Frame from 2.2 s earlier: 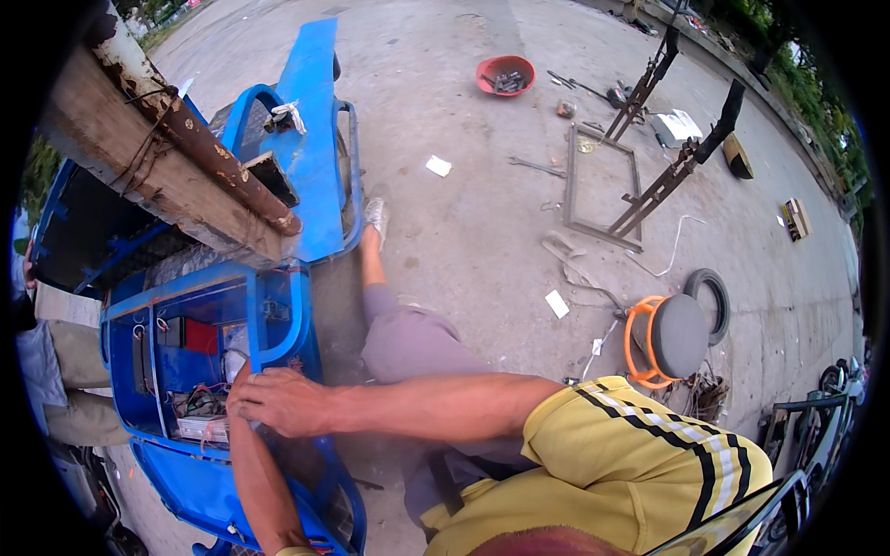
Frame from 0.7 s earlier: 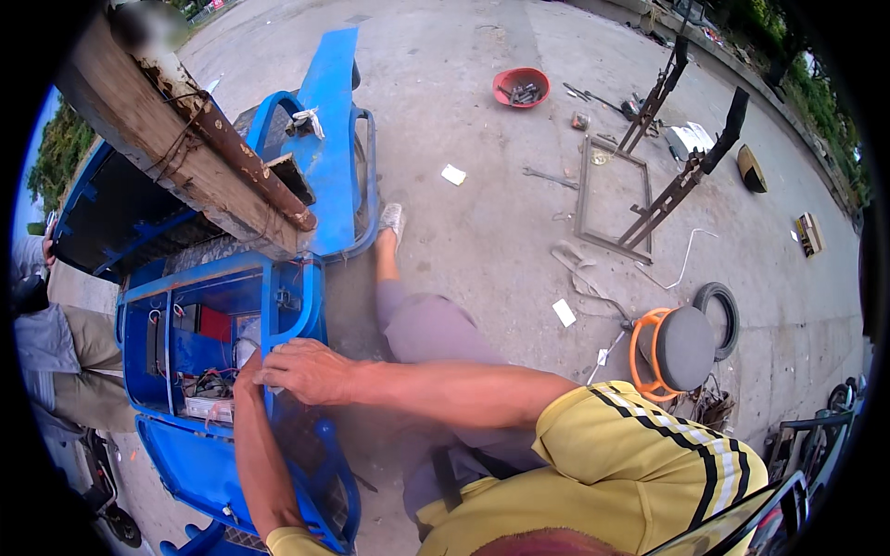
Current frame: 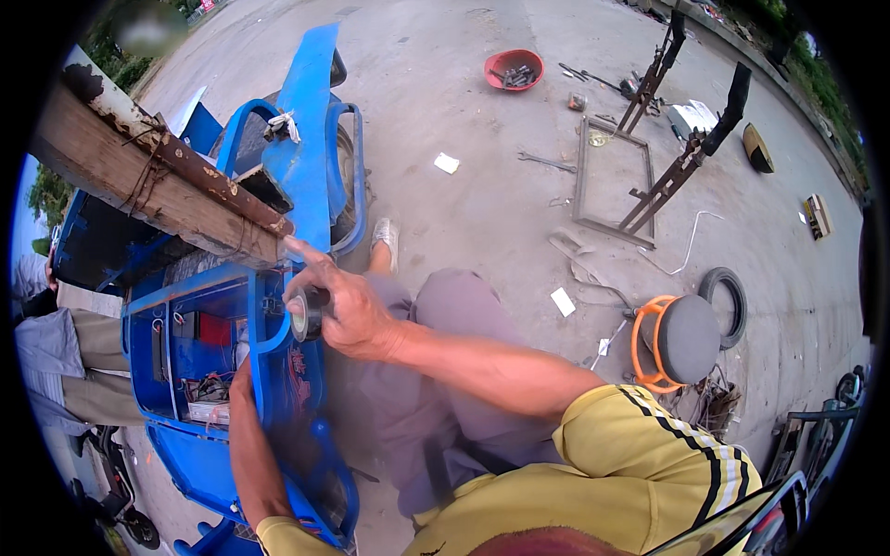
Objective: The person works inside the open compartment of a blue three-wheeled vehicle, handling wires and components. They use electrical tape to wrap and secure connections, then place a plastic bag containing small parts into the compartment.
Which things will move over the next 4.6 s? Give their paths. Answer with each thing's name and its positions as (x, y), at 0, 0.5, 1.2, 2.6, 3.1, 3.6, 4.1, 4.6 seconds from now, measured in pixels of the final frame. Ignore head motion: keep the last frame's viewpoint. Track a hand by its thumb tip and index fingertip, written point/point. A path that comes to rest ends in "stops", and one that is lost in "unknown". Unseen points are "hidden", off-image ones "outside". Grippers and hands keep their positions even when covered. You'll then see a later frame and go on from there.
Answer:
black electrical tape roll: (306, 314) (361, 224) (313, 270) (271, 320) (227, 435) (244, 491) hidden hidden
black-sleeved wire harness with white connectors: hidden hidden hidden hidden (223, 366) (223, 366) (221, 354) (235, 348)
right hand: (298, 306)/(296, 235) (337, 218)/(389, 141) (292, 263)/(339, 184) (256, 321)/(247, 293) (241, 406)/(206, 389) (217, 354)/(204, 338) (239, 340)/(232, 333) (234, 337)/(229, 329)

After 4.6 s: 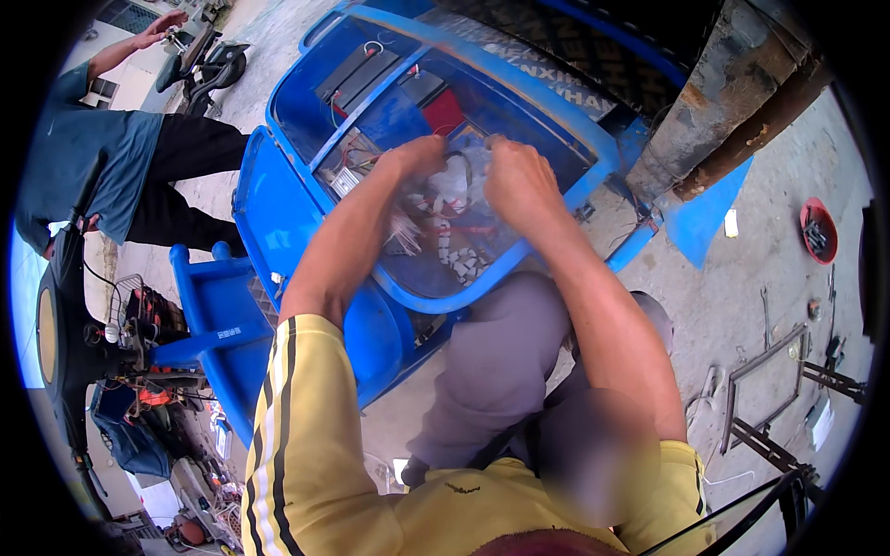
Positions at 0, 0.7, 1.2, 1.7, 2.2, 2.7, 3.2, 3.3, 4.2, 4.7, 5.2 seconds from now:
black-sleeved wire harness with white connectors: (463, 157) (478, 142) (439, 165) hidden hidden hidden (456, 154) (457, 154) (465, 158) (458, 155) (469, 158)
left hand: (442, 163)/(442, 159) (464, 159)/(465, 160) (437, 169)/(436, 171) (439, 160)/(438, 162) (436, 165)/(434, 168) (442, 163)/(437, 167) (458, 152)/(455, 156) (459, 151)/(458, 155) (457, 155)/(455, 157) stops
right hand: (499, 167)/(496, 150) (495, 161)/(501, 140) (475, 176)/(479, 154) (453, 185)/(452, 175) (415, 206)/(419, 188) (484, 232)/(490, 212) (625, 412)/(628, 406) (597, 422)/(600, 416) (615, 438)/(629, 428) (591, 430)/(599, 424) (564, 468)/(575, 464)

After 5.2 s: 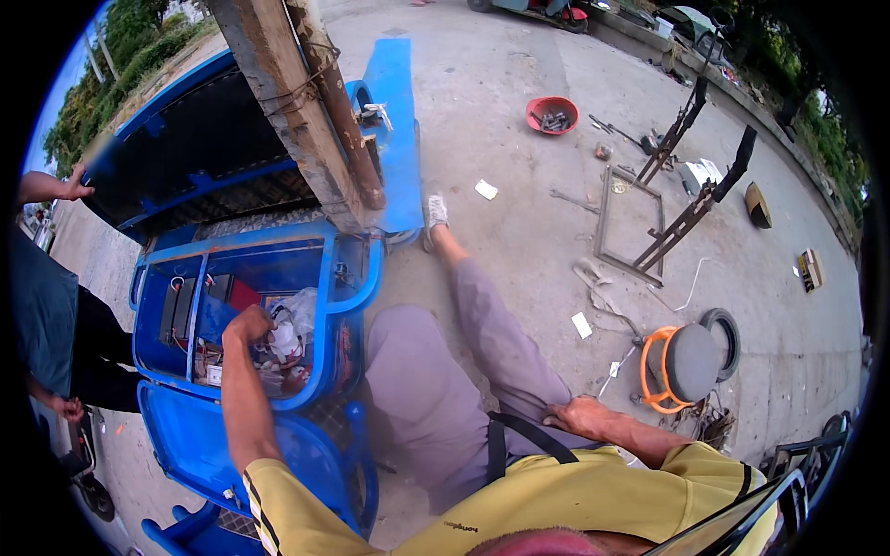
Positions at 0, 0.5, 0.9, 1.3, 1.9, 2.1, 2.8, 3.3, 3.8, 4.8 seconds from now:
black-sleeved wire harness with white connectors: (275, 321) (271, 306) (273, 314) (269, 307) (267, 315) (282, 320) (267, 325) (267, 324) (266, 321) (247, 312)
left hand: (271, 325)/(269, 331) (267, 318)/(267, 324) (266, 322)/(268, 329) (273, 318)/(274, 325) (270, 330)/(272, 325) (268, 326)/(266, 323) (257, 348)/(260, 344) (243, 340)/(251, 333) (252, 337)/(251, 332) (232, 313)/(230, 312)
right hand: (545, 425)/(552, 415) (499, 367)/(499, 358) (276, 310)/(280, 298) (281, 297)/(277, 292) (273, 309)/(264, 300) (280, 315)/(274, 317) (278, 301)/(270, 305) (283, 299)/(276, 305) (287, 302)/(278, 305) (254, 312)/(260, 313)

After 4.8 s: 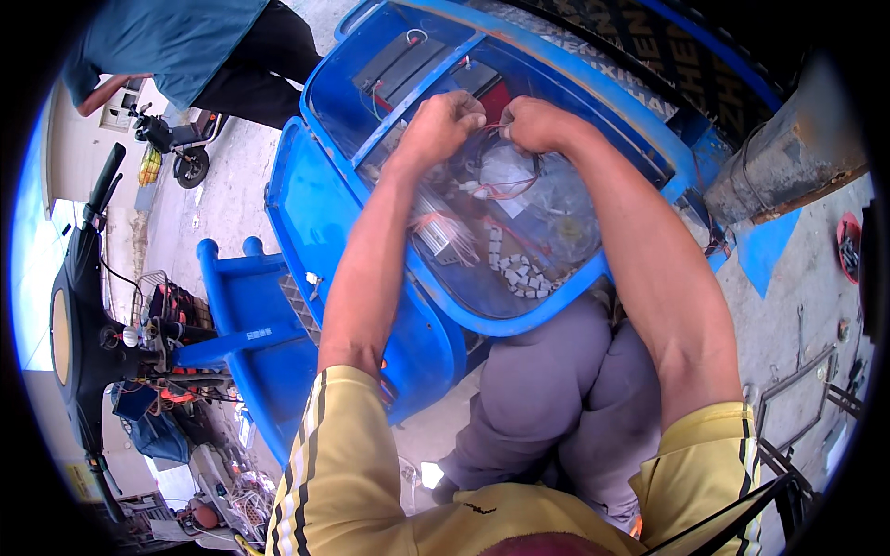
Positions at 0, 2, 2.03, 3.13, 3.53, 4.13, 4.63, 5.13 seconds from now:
black-sleeved wire harness with white connectors: (495, 131) (472, 107) (471, 107) (473, 110) (475, 110) (489, 101) (493, 103) (504, 120)
left hand: (476, 119)/(473, 114) (430, 144)/(423, 133) (430, 143)/(424, 132) (427, 139)/(428, 127) (431, 131)/(426, 121) (484, 106)/(467, 112) (496, 123)/(493, 111) (499, 143)/(504, 139)
right hand: (503, 137)/(508, 141) (490, 94)/(494, 85) (491, 97)/(496, 87) (505, 94)/(498, 92) (484, 73)/(493, 63) (489, 50)/(495, 51) (491, 55)/(495, 50) (497, 79)/(501, 82)

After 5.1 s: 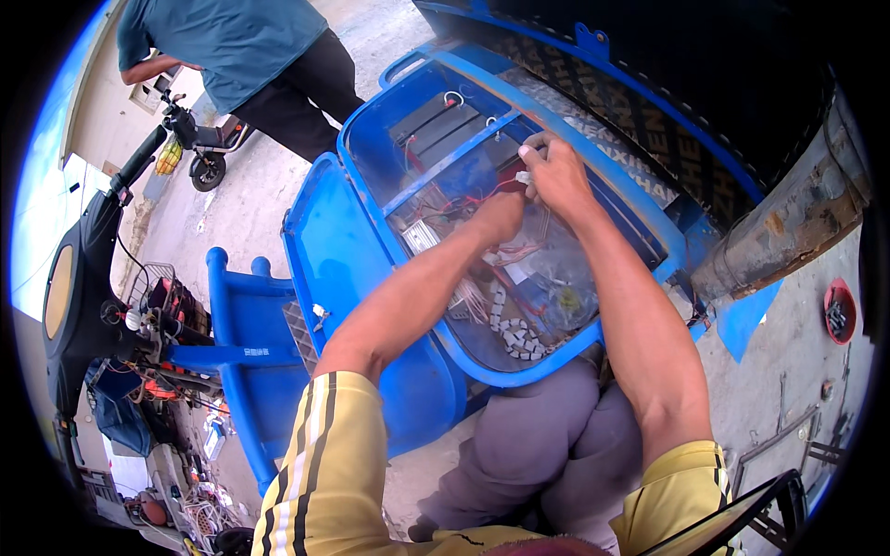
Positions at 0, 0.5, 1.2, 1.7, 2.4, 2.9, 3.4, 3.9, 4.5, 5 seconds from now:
black-sleeved wire harness with white connectors: (523, 192) (523, 207) (521, 213) (511, 217) (518, 212) (520, 205) (507, 208) stops
red tie string: hidden hidden hidden hidden hidden (484, 162) (437, 94) (525, 181) (520, 169) (512, 164)
left hand: (514, 213)/(519, 209) (515, 202)/(516, 202) (500, 215)/(499, 211) (490, 231)/(483, 231) (491, 249)/(493, 242) (454, 171)/(460, 171) (389, 104)/(388, 85) (513, 193)/(516, 199) (539, 312)/(538, 310) (559, 264)/(563, 250)
right hand: (525, 155)/(526, 158) (535, 197)/(538, 193) (533, 195)/(530, 189) (539, 189)/(539, 184) (541, 184)/(541, 173) (535, 189)/(537, 194) (520, 189)/(515, 197) (517, 199)/(519, 196) (524, 196)/(522, 196) (524, 192)/(524, 189)

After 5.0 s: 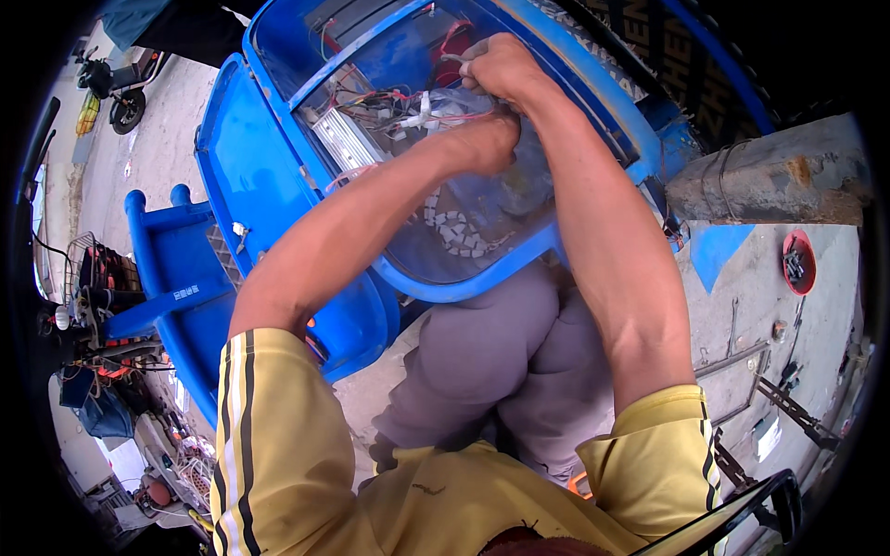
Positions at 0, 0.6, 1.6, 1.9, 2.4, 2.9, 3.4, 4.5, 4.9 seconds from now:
clear plastic bag of small parts: (515, 181) (488, 173) (483, 198) (436, 113) (474, 117) (505, 126) (463, 80) (460, 45) (494, 8)
black-sleeved wire harness with white connectors: (448, 86) (448, 82) (444, 85) (437, 90) (420, 102) (393, 123) (393, 123) (393, 123) (461, 112)
left hand: (504, 153)/(509, 137) (439, 196)/(447, 188) (491, 160)/(470, 152) (431, 66)/(442, 82) (459, 151)/(458, 145) (520, 177)/(508, 172) (446, 160)/(449, 148) (348, 66)/(345, 47) (468, 140)/(471, 118)
right hand: (464, 71)/(465, 69) (467, 69)/(466, 76) (462, 63)/(477, 62) (496, 9)/(480, 37) (527, 30)/(503, 27) (537, 14)/(515, 19) (501, 24)/(480, 40) (479, 66)/(487, 80) (509, 36)/(509, 47)

